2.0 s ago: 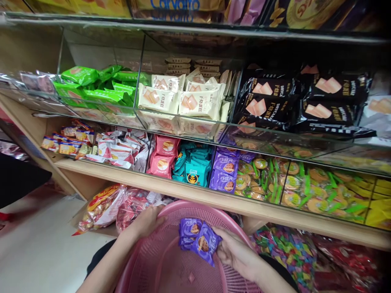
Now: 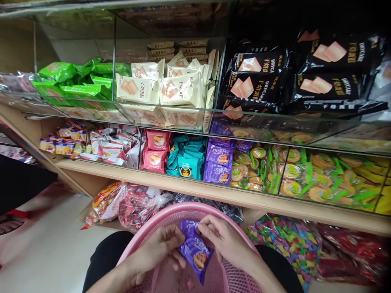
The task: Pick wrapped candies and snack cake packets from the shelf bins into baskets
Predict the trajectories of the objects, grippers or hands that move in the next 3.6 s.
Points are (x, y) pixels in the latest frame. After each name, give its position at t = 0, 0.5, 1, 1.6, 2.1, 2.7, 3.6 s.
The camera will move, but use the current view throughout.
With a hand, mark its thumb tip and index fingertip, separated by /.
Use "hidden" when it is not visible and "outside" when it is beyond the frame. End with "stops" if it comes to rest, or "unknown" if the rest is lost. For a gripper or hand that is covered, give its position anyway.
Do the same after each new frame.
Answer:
pink plastic basket: (186, 262) (186, 262) (186, 262) (186, 262) (189, 246) (191, 232) (188, 233)
purple cookie packet: (197, 253) (195, 229) (195, 230) (192, 231) stops
left hand: (189, 235)/(182, 241) (188, 226)/(182, 232) (187, 227)/(182, 236) (181, 238)/(180, 235) unknown
right hand: (199, 224)/(201, 232) (192, 246)/(192, 255) (192, 251)/(190, 259) (192, 253)/(188, 261) (196, 230)/(200, 248) (235, 152)/(235, 153) (232, 157)/(230, 159)

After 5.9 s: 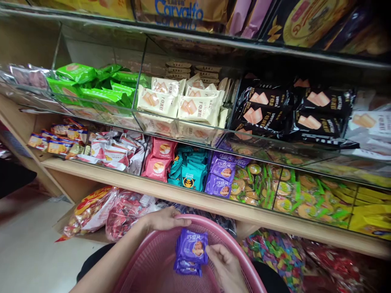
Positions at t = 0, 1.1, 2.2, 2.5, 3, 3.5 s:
purple cookie packet: (222, 168) (222, 167) (235, 182) (208, 239) (192, 244) (193, 245)
left hand: (192, 222)/(175, 228) (191, 223)/(176, 232) (191, 222)/(178, 233) (192, 211)/(186, 229) (193, 220)/(175, 230) (193, 225)/(180, 233)

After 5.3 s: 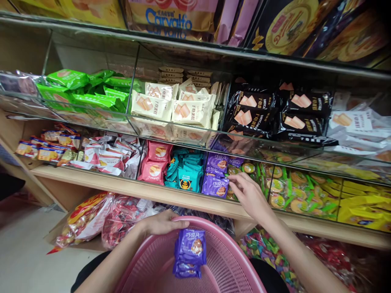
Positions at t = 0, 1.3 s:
pink plastic basket: (189, 265) (185, 272)
purple cookie packet: (217, 164) (196, 247)
left hand: (190, 224)/(184, 237) (186, 209)/(187, 211)
right hand: (231, 182)/(226, 181) (211, 237)/(211, 242)

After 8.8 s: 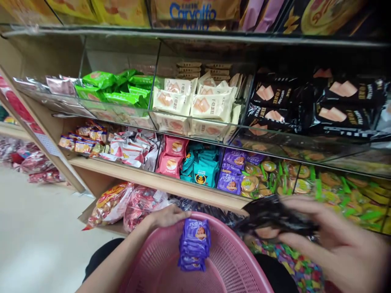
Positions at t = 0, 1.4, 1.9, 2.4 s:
pink plastic basket: (192, 262) (192, 284) (192, 281) (192, 289)
black layer cake packet: (275, 218) outside outside outside
right hand: (268, 237)/(264, 214) (198, 292)/(195, 276) outside/(191, 279) outside/(191, 277)

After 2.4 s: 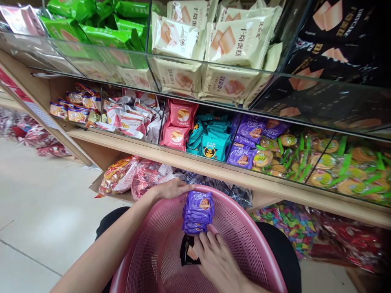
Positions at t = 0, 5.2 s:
pink plastic basket: (197, 248) (194, 232)
right hand: (196, 252)/(195, 237) (234, 218)/(220, 223)

